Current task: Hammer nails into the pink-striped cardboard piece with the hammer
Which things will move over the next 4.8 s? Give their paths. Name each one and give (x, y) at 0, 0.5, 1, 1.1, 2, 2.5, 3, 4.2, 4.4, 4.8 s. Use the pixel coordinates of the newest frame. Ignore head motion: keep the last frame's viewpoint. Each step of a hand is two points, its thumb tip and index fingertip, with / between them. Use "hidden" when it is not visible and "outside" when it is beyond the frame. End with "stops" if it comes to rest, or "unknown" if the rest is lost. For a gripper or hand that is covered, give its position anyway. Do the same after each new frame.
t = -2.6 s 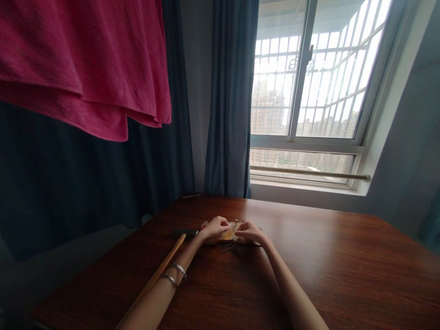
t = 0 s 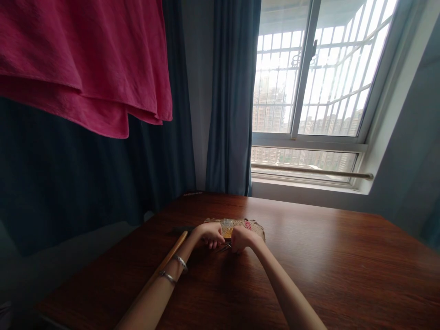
pink-striped cardboard piece: (232, 228) (232, 229) (232, 229) (231, 229) (232, 228) (232, 228) (231, 229) (264, 234) (285, 249) (294, 254)
left hand: (226, 245)/(218, 248) (227, 227)/(223, 232) (224, 226)/(227, 221) (224, 223)/(227, 217) unknown
right hand: (236, 253)/(235, 252) (238, 236)/(236, 237) (241, 232)/(241, 223) (240, 233)/(241, 223) (240, 233)/(244, 216) (240, 233)/(244, 215) (240, 233)/(245, 214) (277, 218)/(274, 213) (301, 236)/(296, 230) (306, 245)/(303, 242)

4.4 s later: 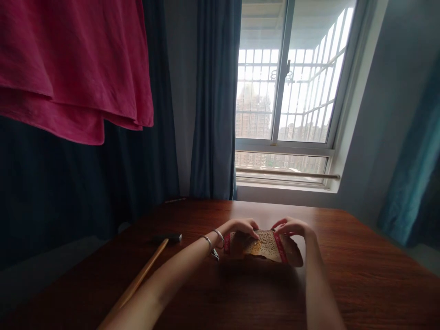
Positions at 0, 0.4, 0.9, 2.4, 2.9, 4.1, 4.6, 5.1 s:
pink-striped cardboard piece: (264, 247) (273, 252) (273, 248) (269, 246) (269, 246) (264, 245) stops
left hand: (257, 240)/(257, 238) (266, 246)/(266, 243) (269, 251)/(268, 232) (265, 249)/(264, 234) (264, 251)/(264, 233) (209, 246)/(206, 243) stops
right hand: (278, 233)/(274, 229) (283, 241)/(281, 239) (281, 240)/(283, 240) (276, 241)/(277, 237) (276, 241)/(277, 238) (274, 247)/(275, 237) (279, 242)/(277, 240) (281, 242)/(277, 240)

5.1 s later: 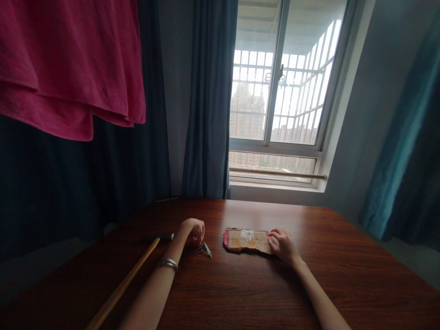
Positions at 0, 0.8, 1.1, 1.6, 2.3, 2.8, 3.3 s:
small metal nail: (202, 242) (210, 231) (223, 226) (242, 229) stops
left hand: (200, 246)/(200, 241) (210, 233)/(209, 233) (224, 226)/(225, 226) (242, 228)/(243, 229) (243, 231)/(243, 232) stops
right hand: (271, 239)/(268, 237) (271, 239)/(267, 237) (269, 239)/(266, 236) (262, 245)/(263, 232) (262, 245)/(262, 232) (262, 245)/(262, 233) (221, 247)/(215, 240)

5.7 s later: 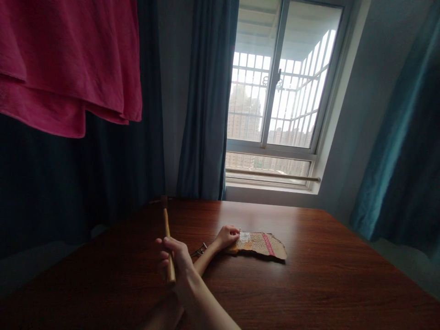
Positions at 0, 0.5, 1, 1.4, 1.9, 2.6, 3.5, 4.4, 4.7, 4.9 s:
wooden-handled hammer: (168, 234) (216, 234) (261, 235) (262, 240) (260, 243) (260, 242) (258, 245) (259, 243) stops

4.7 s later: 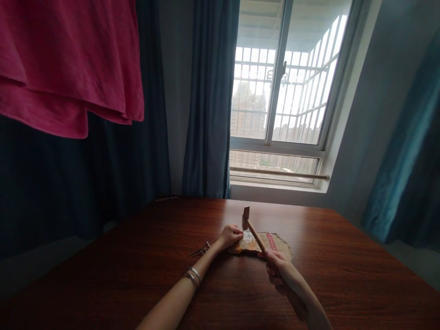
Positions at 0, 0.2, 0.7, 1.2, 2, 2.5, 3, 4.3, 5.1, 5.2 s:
right hand: (265, 247)/(260, 254) (266, 245)/(259, 252) (265, 247)/(260, 255) (264, 248)/(258, 255) (264, 247)/(259, 256) (258, 255)/(260, 257) (259, 252)/(263, 260) stops

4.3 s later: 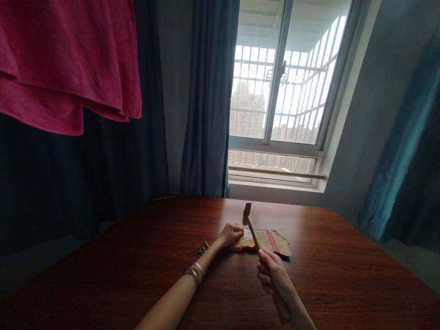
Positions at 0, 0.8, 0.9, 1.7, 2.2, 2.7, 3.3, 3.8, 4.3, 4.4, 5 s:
wooden-handled hammer: (257, 245) (258, 245) (257, 247) (256, 246) (257, 248) (257, 248) (272, 243) (305, 250) (301, 252) stops
left hand: (243, 232)/(245, 233) (243, 232)/(244, 233) (243, 232)/(245, 233) (243, 232)/(244, 233) (243, 233)/(244, 233) (243, 232)/(244, 232) (242, 233)/(244, 233) (242, 233)/(244, 233) (241, 233)/(244, 233) (241, 233)/(244, 233) (237, 226)/(241, 222)
right hand: (259, 249)/(262, 258) (259, 249)/(262, 259) (258, 250)/(262, 259) (257, 251)/(259, 258) (257, 250)/(260, 258) (257, 251)/(259, 258) (267, 250)/(267, 245) (303, 256)/(301, 253) (302, 261)/(299, 257) (301, 261)/(299, 257) (301, 260)/(304, 264)

